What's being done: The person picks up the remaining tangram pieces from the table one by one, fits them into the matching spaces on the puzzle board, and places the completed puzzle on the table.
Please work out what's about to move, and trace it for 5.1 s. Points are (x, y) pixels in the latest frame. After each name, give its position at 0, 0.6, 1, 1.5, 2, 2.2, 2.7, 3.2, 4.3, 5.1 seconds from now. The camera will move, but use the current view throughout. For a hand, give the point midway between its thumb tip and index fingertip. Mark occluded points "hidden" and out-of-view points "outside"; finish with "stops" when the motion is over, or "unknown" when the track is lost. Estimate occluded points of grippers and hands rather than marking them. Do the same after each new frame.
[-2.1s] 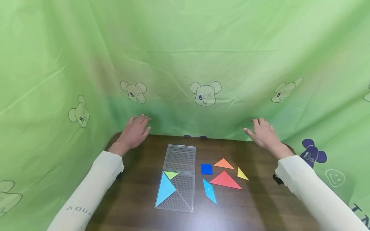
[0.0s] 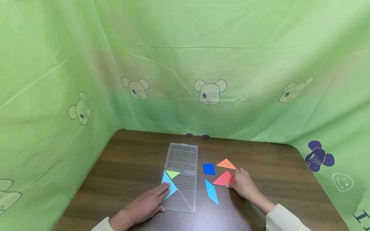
large red tangram triangle: (225, 180) (228, 181) (232, 180) (214, 182) (192, 192) (189, 194) (182, 198) (179, 201) stops
right hand: (234, 184) (238, 182) (242, 179) (222, 182) (201, 191) (197, 194) (189, 197) (186, 199) stops

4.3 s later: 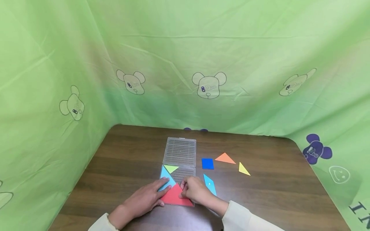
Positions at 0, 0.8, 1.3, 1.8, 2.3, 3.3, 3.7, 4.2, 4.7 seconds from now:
right hand: (184, 196) (183, 197) (182, 197) (182, 197) (183, 198) (191, 187) (209, 183) (211, 185) (213, 181)

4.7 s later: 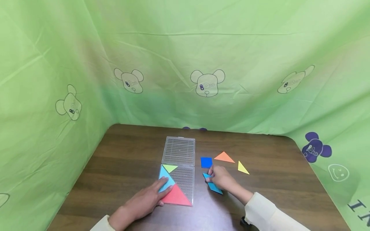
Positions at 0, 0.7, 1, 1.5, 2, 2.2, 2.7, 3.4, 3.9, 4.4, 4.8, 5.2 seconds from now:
light blue tangram parallelogram: (212, 184) (206, 176) (202, 172) (200, 172) (195, 171) (193, 173) (190, 181) (189, 188) stops
right hand: (212, 180) (207, 171) (205, 167) (203, 165) (199, 163) (197, 164) (193, 173) (190, 180) stops

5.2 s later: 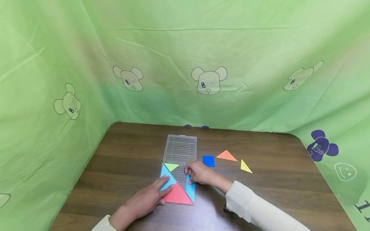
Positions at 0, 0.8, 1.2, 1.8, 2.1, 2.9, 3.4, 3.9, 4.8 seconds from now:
dark blue tangram square: (209, 161) (209, 161) (209, 161) (209, 161) (209, 161) (208, 161) (207, 161) (207, 160) (194, 163)
right hand: (191, 181) (190, 182) (190, 181) (189, 182) (193, 175) (211, 160) (209, 161) (209, 159) (198, 161)

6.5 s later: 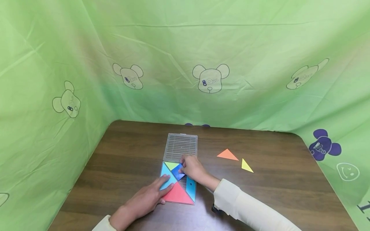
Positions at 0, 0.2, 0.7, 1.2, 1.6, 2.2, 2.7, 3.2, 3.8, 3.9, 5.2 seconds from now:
right hand: (183, 169) (183, 169) (183, 169) (184, 169) (184, 168) (182, 169) (184, 166) (226, 157) (249, 168) (250, 167) (245, 162)

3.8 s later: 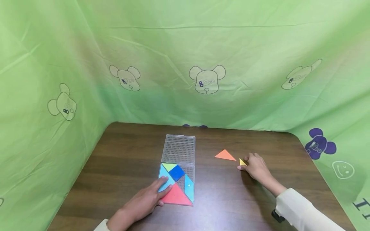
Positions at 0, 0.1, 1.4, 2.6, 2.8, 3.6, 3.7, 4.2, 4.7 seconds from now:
small yellow tangram triangle: (243, 163) (243, 163) (239, 163) (214, 161) (210, 162) (197, 166) (196, 167) (188, 174) (183, 180)
right hand: (247, 168) (247, 167) (242, 162) (217, 158) (214, 159) (201, 163) (199, 164) (191, 171) (185, 177)

